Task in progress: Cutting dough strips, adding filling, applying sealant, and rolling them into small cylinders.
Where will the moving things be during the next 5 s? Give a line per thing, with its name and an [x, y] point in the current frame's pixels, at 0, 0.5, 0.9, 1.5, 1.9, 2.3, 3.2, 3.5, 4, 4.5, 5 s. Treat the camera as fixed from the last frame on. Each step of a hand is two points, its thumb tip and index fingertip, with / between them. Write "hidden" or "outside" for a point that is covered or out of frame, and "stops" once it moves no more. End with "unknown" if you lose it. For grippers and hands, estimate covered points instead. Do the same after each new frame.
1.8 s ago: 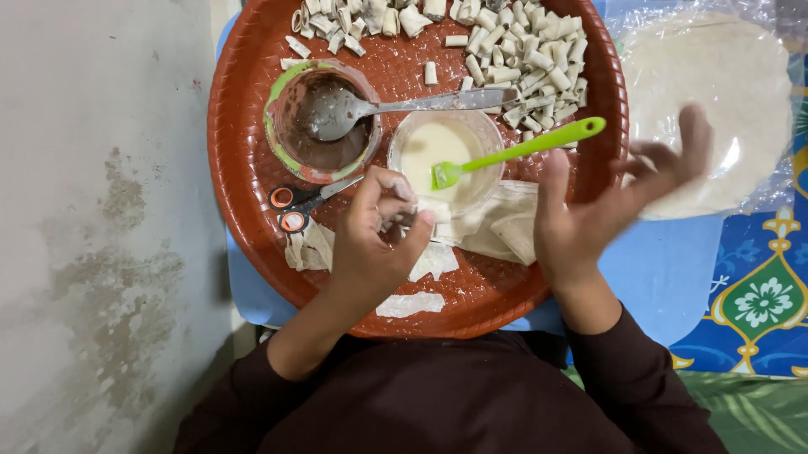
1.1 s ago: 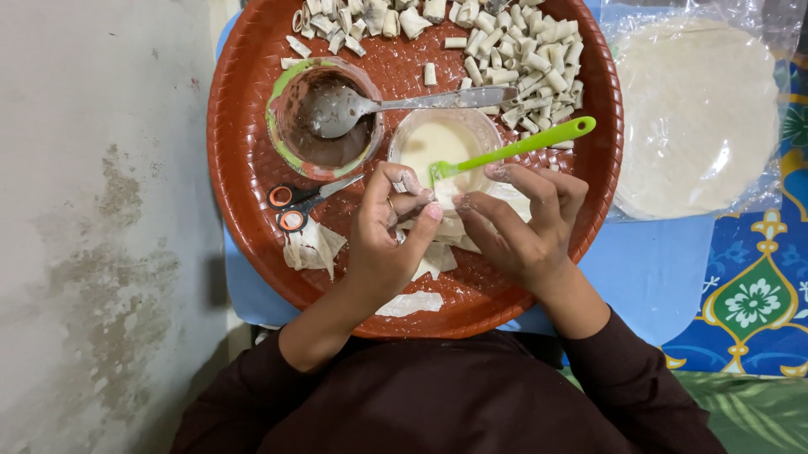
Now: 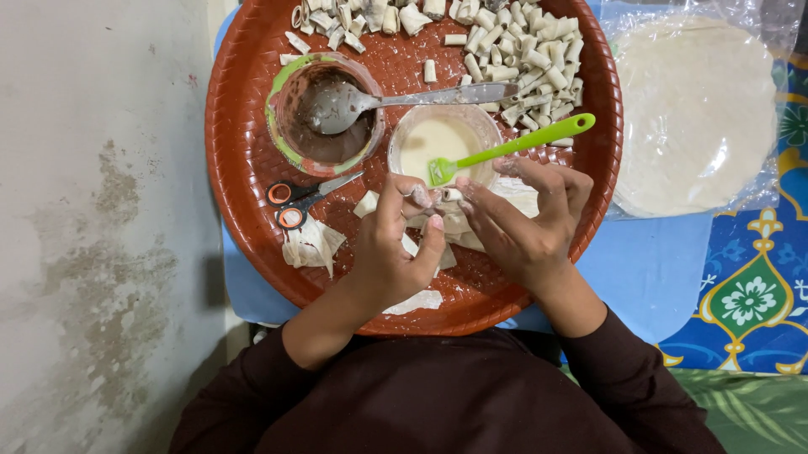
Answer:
metal spoon: [398, 100] [398, 100] [398, 100] [398, 100] [398, 100] [398, 100] [398, 100] [398, 100] [398, 100] [389, 106] [423, 98]
small filled dough roll: [449, 194] [464, 210] [595, 30] hidden hidden hidden hidden hidden hidden hidden hidden
small dough wrapper strip: [446, 256] [446, 256] [446, 256] [446, 256] [446, 256] [435, 256] [460, 219] [481, 207] [446, 200] [407, 185] [426, 192]
left hand: [433, 220]/[426, 205] [430, 234]/[434, 211] [420, 229]/[428, 209] [408, 229]/[430, 225] [401, 221]/[421, 218] [396, 208]/[419, 217] [444, 233]/[454, 198] [462, 237]/[453, 230] [447, 215]/[452, 195] [418, 208]/[412, 192] [429, 208]/[422, 197]
right hand: [467, 189]/[467, 190] [477, 207]/[471, 193] [598, 38]/[609, 31] [649, 120]/[656, 108] [522, 253]/[510, 237] [456, 245]/[448, 237] [491, 230]/[485, 201] [498, 201]/[513, 173] [481, 164]/[502, 101] [414, 112]/[436, 103] [563, 15]/outside

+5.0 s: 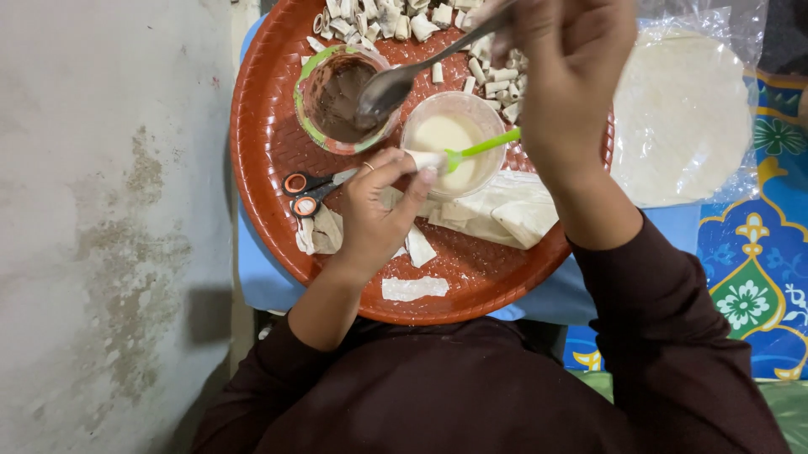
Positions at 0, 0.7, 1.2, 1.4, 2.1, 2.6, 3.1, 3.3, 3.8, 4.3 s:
metal spoon: [423, 64] [525, 153] [525, 158] [528, 165] [462, 92] [401, 100] [485, 83] [530, 124] [517, 158] [550, 149]
small dough wrapper strip: [427, 161] [440, 164] [446, 161] [447, 166] [445, 168] [438, 165] [438, 166] [438, 169] [436, 171] [445, 173]
left hand: [430, 178]/[423, 171] [434, 187]/[435, 171] [431, 181]/[438, 169] [429, 174]/[440, 171] [428, 175]/[437, 160] [424, 172]/[432, 161] [420, 169]/[431, 159] [424, 168]/[438, 160] [432, 168]/[445, 171] [428, 174]/[442, 168]
right hand: outside [638, 127]/[629, 121] [628, 135]/[623, 131] [634, 136]/[627, 133] [576, 84]/[564, 85] [420, 121]/[428, 112] [634, 54]/[613, 62] [647, 101]/[630, 111] [620, 125]/[606, 122] [654, 113]/[646, 113]

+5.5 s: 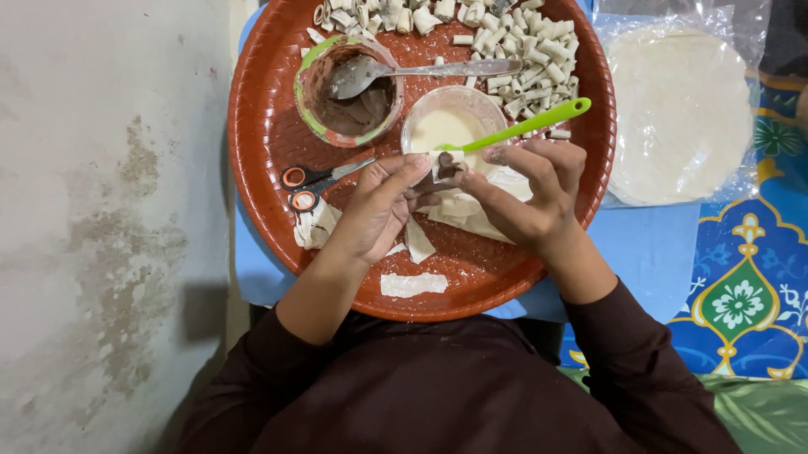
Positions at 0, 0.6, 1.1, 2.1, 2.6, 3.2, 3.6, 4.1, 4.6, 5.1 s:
small dough wrapper strip: [447, 166] [448, 172] [450, 171] [451, 166] [453, 163] [453, 163] [453, 160] [453, 162] [453, 162] [453, 182]
left hand: [423, 165]/[438, 158] [428, 163]/[436, 162] [438, 170]/[441, 170] [433, 169]/[442, 163] [434, 172]/[439, 161] [434, 177]/[441, 166] [433, 171]/[440, 156] [440, 178]/[447, 164] [440, 181]/[449, 160] [437, 186]/[431, 134]
right hand: [462, 166]/[465, 177] [461, 182]/[465, 188] [458, 170]/[482, 167] [461, 174]/[466, 180] [461, 175]/[462, 176] [464, 168]/[467, 173] [466, 165]/[469, 173] [467, 170]/[470, 180] [463, 171]/[472, 179] [465, 174]/[470, 173]

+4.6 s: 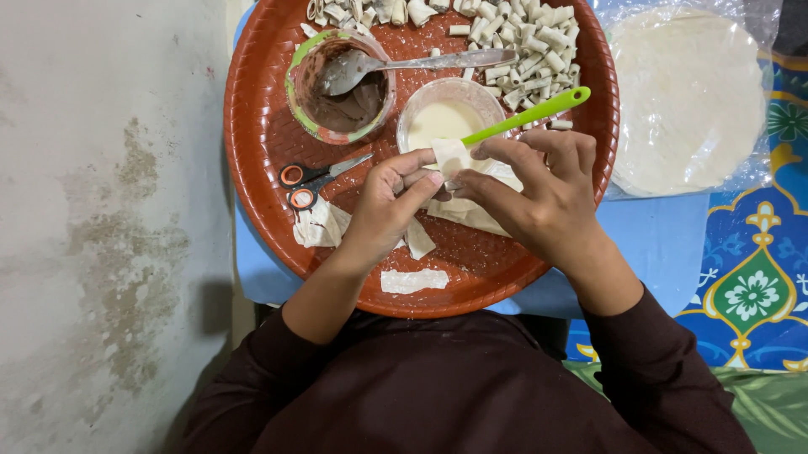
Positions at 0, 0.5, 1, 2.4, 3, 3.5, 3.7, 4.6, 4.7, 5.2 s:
green silicone brush: [513, 122] [513, 122] [513, 122] [519, 132] [523, 131] [535, 118] [515, 120] stops
small dough wrapper strip: [451, 159] [451, 180] [452, 174] [435, 190] [436, 189] [440, 190] [444, 188] [443, 172] stops
left hand: [438, 179]/[448, 157] [435, 183]/[428, 131] [449, 180]/[420, 114] [426, 194]/[409, 157] [426, 193]/[409, 158] [431, 193]/[413, 163] [436, 192]/[415, 165] [428, 184]/[419, 159] [432, 182]/[423, 155] [433, 187]/[428, 158]
right hand: [460, 168]/[470, 176] [463, 171]/[468, 170] [489, 172]/[497, 165] [561, 99]/[551, 99] [566, 101]/[554, 101] [556, 99]/[581, 71] [564, 117]/[659, 73] [462, 167]/[460, 173] [463, 166]/[462, 172] [461, 169]/[464, 166]

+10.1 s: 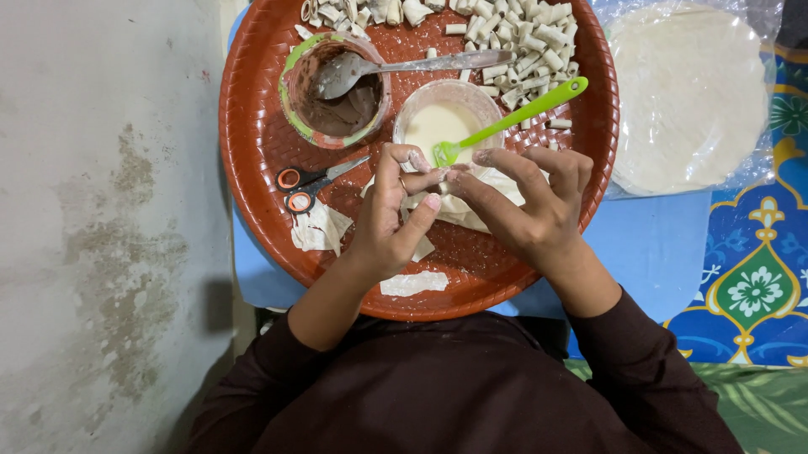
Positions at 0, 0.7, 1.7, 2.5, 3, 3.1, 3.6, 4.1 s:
left hand: [430, 196]/[421, 163] [418, 195]/[421, 155] [430, 178]/[434, 170] [434, 181]/[439, 170] [439, 185]/[445, 175] [441, 186]/[446, 176] [436, 183]/[445, 171] [436, 183]/[445, 175]
right hand: [458, 173]/[459, 179] [452, 179]/[454, 173] [454, 194]/[470, 165] [466, 172]/[474, 170] [468, 165]/[467, 164] [471, 166]/[469, 163] [466, 174]/[471, 170] [463, 183]/[472, 180]

